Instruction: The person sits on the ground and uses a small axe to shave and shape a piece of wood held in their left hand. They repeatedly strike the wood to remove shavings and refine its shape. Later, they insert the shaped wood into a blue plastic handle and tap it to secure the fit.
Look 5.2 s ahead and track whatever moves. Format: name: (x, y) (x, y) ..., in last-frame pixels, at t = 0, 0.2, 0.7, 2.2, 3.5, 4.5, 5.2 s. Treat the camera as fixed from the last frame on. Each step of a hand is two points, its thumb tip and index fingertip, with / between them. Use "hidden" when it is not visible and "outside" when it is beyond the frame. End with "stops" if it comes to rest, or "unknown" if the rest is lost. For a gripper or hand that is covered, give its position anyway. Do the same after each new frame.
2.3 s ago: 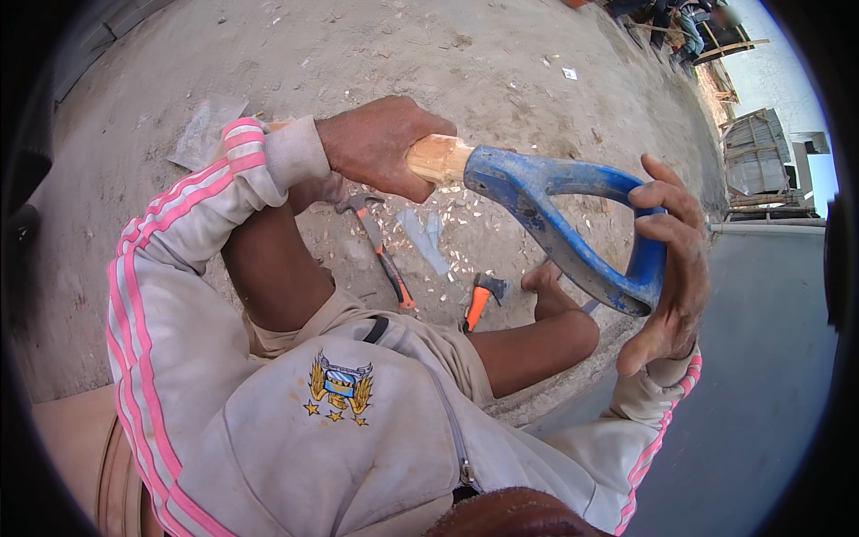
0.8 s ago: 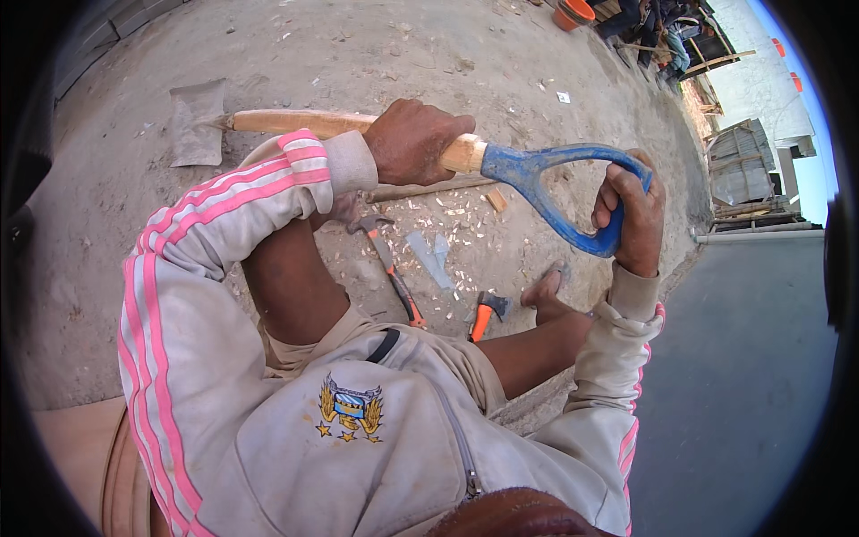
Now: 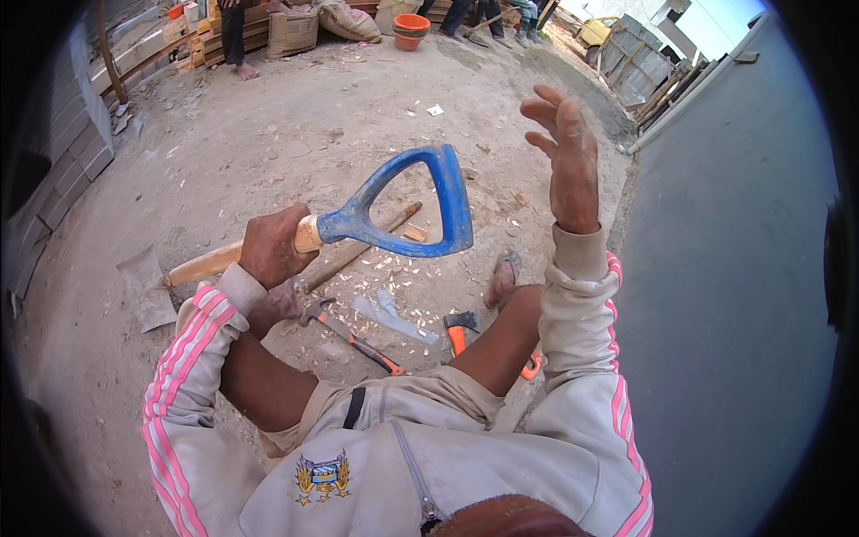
shovel with wooden shaft and blue D-grip: (275, 244) (287, 245) (271, 242) (266, 245) (259, 250) (297, 237) (298, 223)
left hand: (316, 246)/(310, 222) (322, 253)/(316, 229) (315, 247)/(310, 221) (330, 267)/(319, 239) (333, 261)/(312, 232) (339, 264)/(343, 248) (336, 228)/(334, 200)
right hand: (570, 103)/(538, 94) (661, 151)/(621, 111) (619, 97)/(576, 62) (432, 171)/(424, 164) (459, 141)/(413, 132) (443, 181)/(430, 177) (592, 169)/(615, 162)

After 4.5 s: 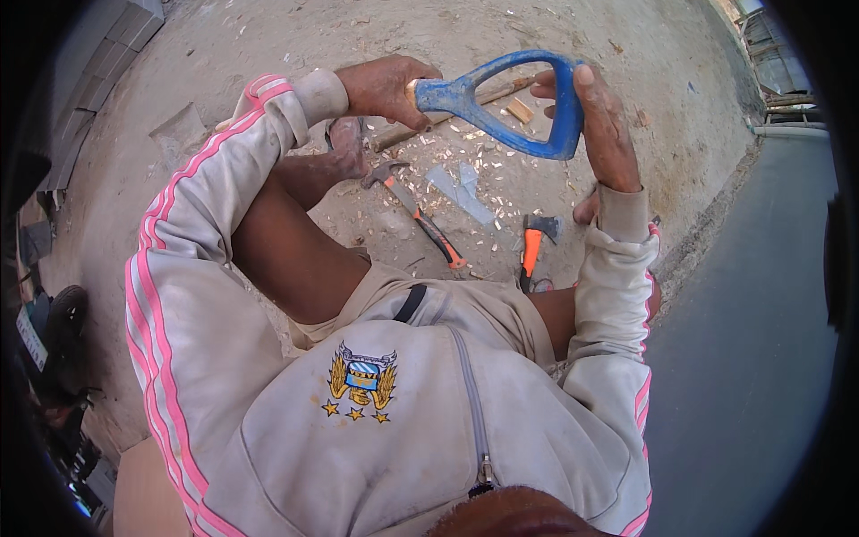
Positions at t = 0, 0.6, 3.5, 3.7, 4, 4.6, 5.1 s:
shovel with wooden shaft and blue D-grip: (362, 97) (353, 81) hidden hidden (377, 3) (365, 93) (360, 95)
small axe with orange and black handle: (532, 251) (532, 251) (537, 92) (512, 121) (524, 173) (556, 200) (556, 200)
small clear plastic wrapper: (467, 177) (467, 177) (467, 177) (467, 177) (467, 177) (467, 177) (461, 194)
left hand: (418, 135)/(427, 114) (422, 89)/(424, 53) unknown
right hand: (595, 73)/(570, 57) (744, 139)/(764, 147) (520, 80)/(531, 83) (501, 132)/(508, 124) (518, 186)/(523, 174) (486, 180)/(502, 178) (453, 194)/(467, 187)

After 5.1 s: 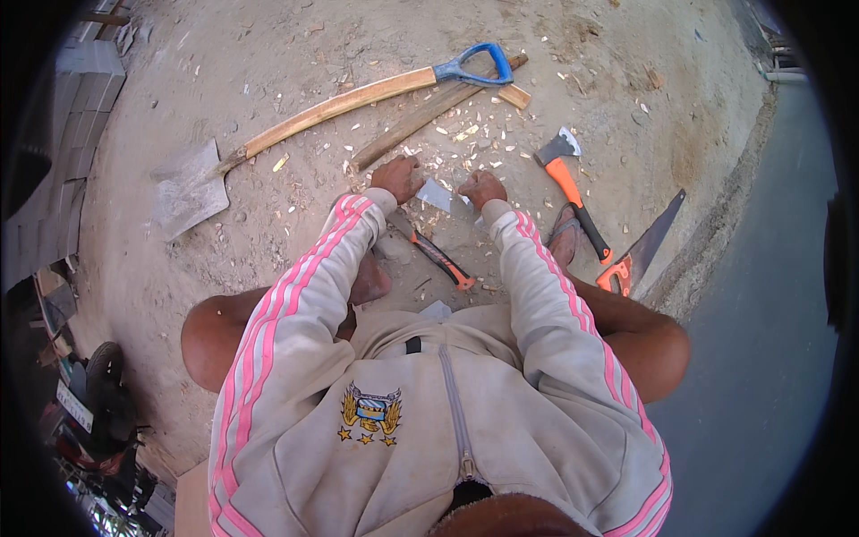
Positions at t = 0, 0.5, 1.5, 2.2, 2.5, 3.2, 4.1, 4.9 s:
long clear plastic sleeve: (438, 197) (440, 199) hidden (451, 139) (427, 150) (375, 155) (411, 148) (423, 157)
small clear plastic wrapper: (463, 197) (451, 182) (487, 192) (474, 140) (438, 163) (381, 168) (417, 157) (432, 178)
left hand: (422, 181)/(415, 165) (431, 200)/(419, 184) (440, 179)/(440, 176) (446, 133)/(458, 137) (433, 140)/(439, 140) (381, 138)/(383, 131) (406, 134)/(422, 134) (417, 134)/(423, 130)
right hand: (457, 193)/(472, 181) (452, 197)/(464, 174) (479, 189)/(480, 181) (467, 156)/(472, 150) (452, 156)/(466, 137) (529, 216)/(539, 211) (432, 146)/(435, 124) (561, 206)/(575, 191)

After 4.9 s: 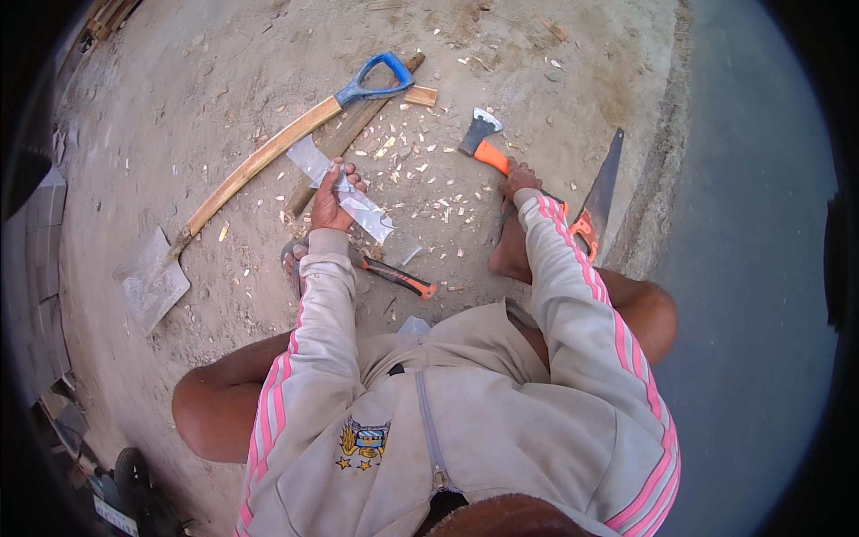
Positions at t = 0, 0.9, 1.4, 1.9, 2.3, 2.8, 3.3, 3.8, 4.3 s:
small axe with orange and black handle: (507, 166) (437, 129) (352, 171) (325, 179) (332, 178) (346, 186) (346, 131) outside hidden
long clear plastic sleeve: (338, 188) (363, 144) (351, 149) (339, 155) (359, 170) (367, 185) (359, 132) outside hidden
left hand: (330, 167)/(336, 161) (370, 130)/(383, 129) (319, 127)/(349, 131) (296, 128)/(318, 122) (294, 136)/(305, 133) (309, 142)/(321, 146) (313, 87)/(321, 92) outside unknown
right hand: (499, 181)/(508, 161) (424, 144)/(433, 119) (357, 193)/(368, 160) (337, 199)/(355, 153) (563, 195)/(569, 157) (549, 221)/(557, 188) (498, 159)/(493, 127) (496, 153)/(494, 145) (591, 205)/(581, 201)

